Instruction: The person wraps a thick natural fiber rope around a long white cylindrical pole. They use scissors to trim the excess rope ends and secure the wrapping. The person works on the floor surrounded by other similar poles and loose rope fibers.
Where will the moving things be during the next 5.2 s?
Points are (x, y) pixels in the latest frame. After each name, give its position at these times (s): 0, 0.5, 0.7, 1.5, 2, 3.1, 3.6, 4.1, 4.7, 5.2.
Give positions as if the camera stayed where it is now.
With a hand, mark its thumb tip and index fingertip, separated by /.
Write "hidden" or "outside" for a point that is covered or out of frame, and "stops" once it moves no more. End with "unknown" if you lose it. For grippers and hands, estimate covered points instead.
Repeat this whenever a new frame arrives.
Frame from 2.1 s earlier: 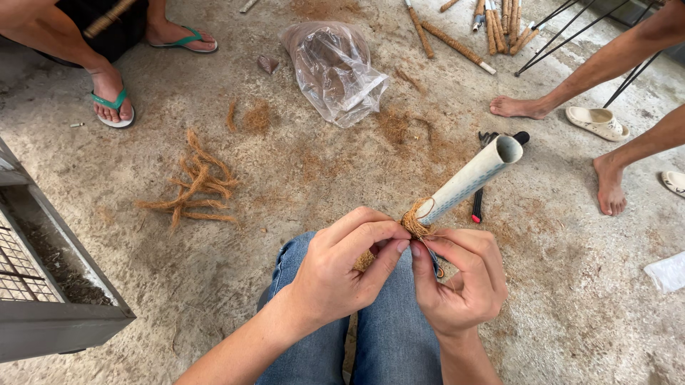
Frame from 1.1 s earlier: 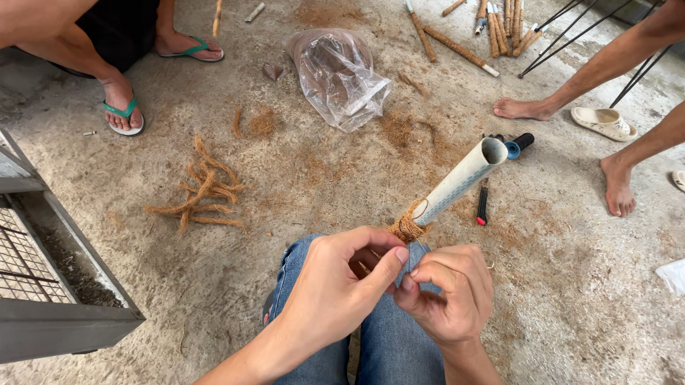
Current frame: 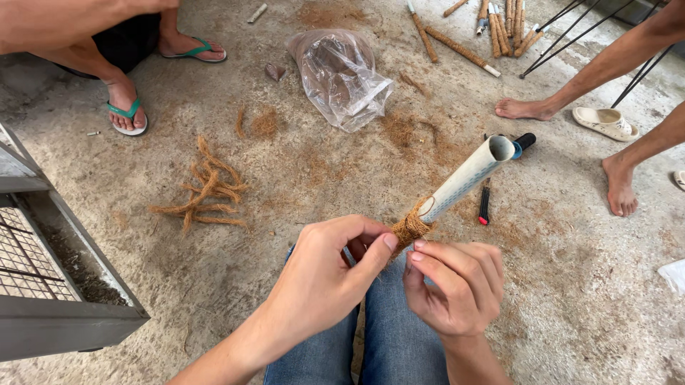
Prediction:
left hand: (391, 242)/(389, 240) (414, 234)/(411, 241) (407, 229)/(405, 237) (400, 235)/(402, 238) (408, 241)/(408, 238) (406, 244)/(412, 244) (402, 239)/(410, 241) (404, 237)/(412, 242) (406, 245)/(407, 239) (404, 245)/(404, 238)
right hand: (405, 250)/(418, 255) (397, 256)/(407, 263) (399, 260)/(412, 264) (411, 246)/(419, 245) (412, 244)/(427, 237) (419, 243)/(442, 243) (414, 251)/(426, 246) (414, 247)/(425, 247) (417, 236)/(438, 240) (414, 238)/(424, 239)

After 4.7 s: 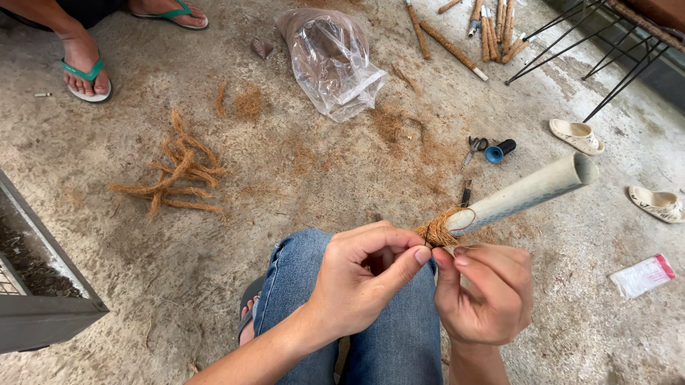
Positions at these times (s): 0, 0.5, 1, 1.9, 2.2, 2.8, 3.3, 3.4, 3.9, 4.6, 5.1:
white pole wrapped in brown fiber rope: (445, 228) (446, 227) (449, 227) (449, 227) (446, 227) (441, 224) (441, 225) (441, 225) (436, 230) (436, 230) (440, 241)
left hand: (423, 255)/(423, 248) (422, 255)/(423, 247) (422, 256)/(421, 246) (419, 263)/(410, 249) (422, 265)/(416, 252) (423, 256)/(418, 244) (422, 256)/(419, 246) (422, 256)/(420, 247) (402, 245)/(401, 238) (402, 251)/(402, 246) (447, 284)/(446, 272)
right hand: (435, 246)/(461, 253) (431, 248)/(445, 250) (433, 246)/(445, 249) (445, 246)/(457, 251) (443, 247)/(455, 249) (438, 242)/(450, 246) (435, 241)/(445, 245) (433, 242)/(444, 247) (441, 249)/(470, 246) (460, 252)/(475, 243) (438, 269)/(460, 270)

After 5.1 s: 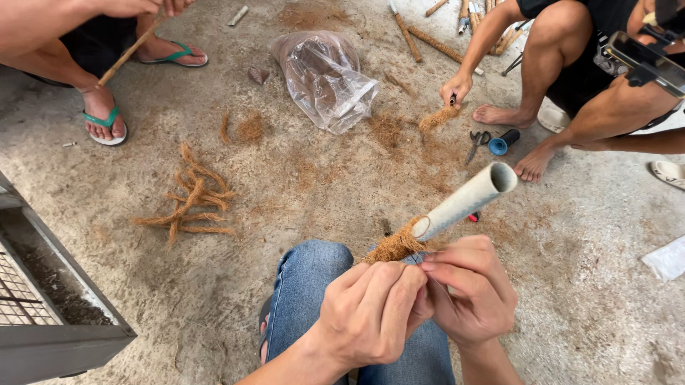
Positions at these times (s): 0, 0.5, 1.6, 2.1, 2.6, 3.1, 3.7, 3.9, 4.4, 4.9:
white pole wrapped in brown fiber rope: (411, 236) (422, 232) (409, 227) (411, 226) (414, 231) (422, 237) (401, 239) (396, 243) (390, 241) (389, 240)
left hand: (420, 277)/(415, 266) (410, 248)/(416, 214) (413, 250)/(405, 207) (411, 247)/(406, 204) (414, 256)/(406, 210) (417, 257)/(410, 225) (405, 254)/(393, 224) stops
right hand: (415, 264)/(434, 262) (440, 242)/(443, 246) (433, 246)/(443, 240) (429, 246)/(438, 243) (431, 260)/(438, 254) (449, 243)/(447, 234) (442, 237)/(444, 228) (443, 240)/(443, 219) (415, 228)/(420, 205) (413, 242)/(419, 229)

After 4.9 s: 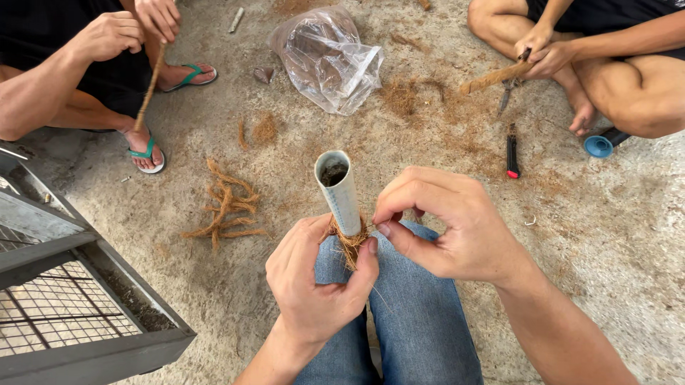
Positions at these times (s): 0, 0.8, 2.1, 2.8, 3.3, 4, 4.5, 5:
white pole wrapped in brown fiber rope: (350, 232) (364, 244) (341, 213) (338, 223) (341, 226) stops
black-handled scissors: (476, 223) (476, 223) (463, 216) (467, 214) (374, 282) (392, 266) (367, 261) (373, 267)
left hand: (370, 238)/(343, 215) (377, 244)/(351, 227) (322, 227)/(310, 184) (332, 243)/(313, 194) (349, 236)/(327, 200) stops
right hand: (383, 228)/(379, 214) (382, 194)/(377, 187) (475, 198)/(476, 197) (461, 226)/(462, 216) (370, 323)/(371, 274) (387, 307)/(381, 268) (361, 308)/(366, 273) (378, 319)/(374, 272)

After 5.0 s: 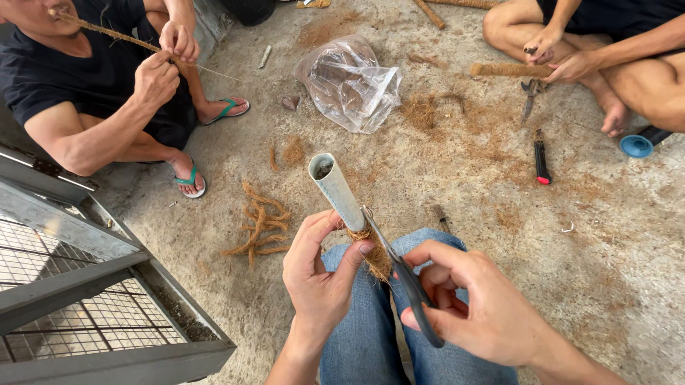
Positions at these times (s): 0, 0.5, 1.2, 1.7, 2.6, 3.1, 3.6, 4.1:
white pole wrapped in brown fiber rope: (362, 235) (362, 233) (360, 230) (361, 227) (365, 222) (361, 229) (368, 249) (367, 238)
black-handled scissors: (401, 273) (422, 273) (404, 280) (417, 257) (396, 260) (399, 275) stops
left hand: (371, 244)/(346, 213) (368, 243)/(337, 210) (368, 241)/(342, 213) (368, 239)/(344, 211) (362, 221)/(356, 190) (346, 227)/(350, 202) (361, 245)/(361, 218) (348, 231)/(364, 208)
right hand: (405, 319)/(399, 275) (421, 305)/(412, 270) (408, 322)/(401, 294) (415, 298)/(409, 269) (390, 295)/(394, 263) (395, 320)/(401, 275) (404, 305)/(401, 269) (400, 318)/(402, 278)

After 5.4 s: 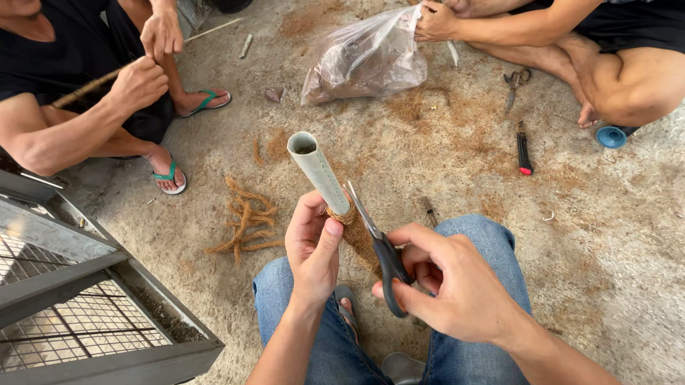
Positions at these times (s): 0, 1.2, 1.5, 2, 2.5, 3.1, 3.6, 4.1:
white pole wrapped in brown fiber rope: (344, 216) (341, 231) (331, 207) (281, 192) (365, 223) (386, 183) (397, 185) (403, 191)
black-handled scissors: (381, 247) (396, 246) (393, 249) (374, 276) (396, 242) (420, 217) (414, 264) (437, 260)
left hand: (334, 219)/(334, 192) (311, 214)/(339, 208) (322, 209)/(320, 184) (282, 202)/(262, 173) (406, 352)/(402, 357) (383, 314)/(401, 293) (377, 299)/(393, 283) (388, 303)/(403, 284)
right hand: (385, 293)/(387, 253) (402, 288)/(390, 249) (389, 289)/(389, 258) (377, 294)/(367, 280) (391, 257)/(375, 259) (403, 238)/(405, 216) (415, 283)/(420, 256) (440, 272)/(441, 247)

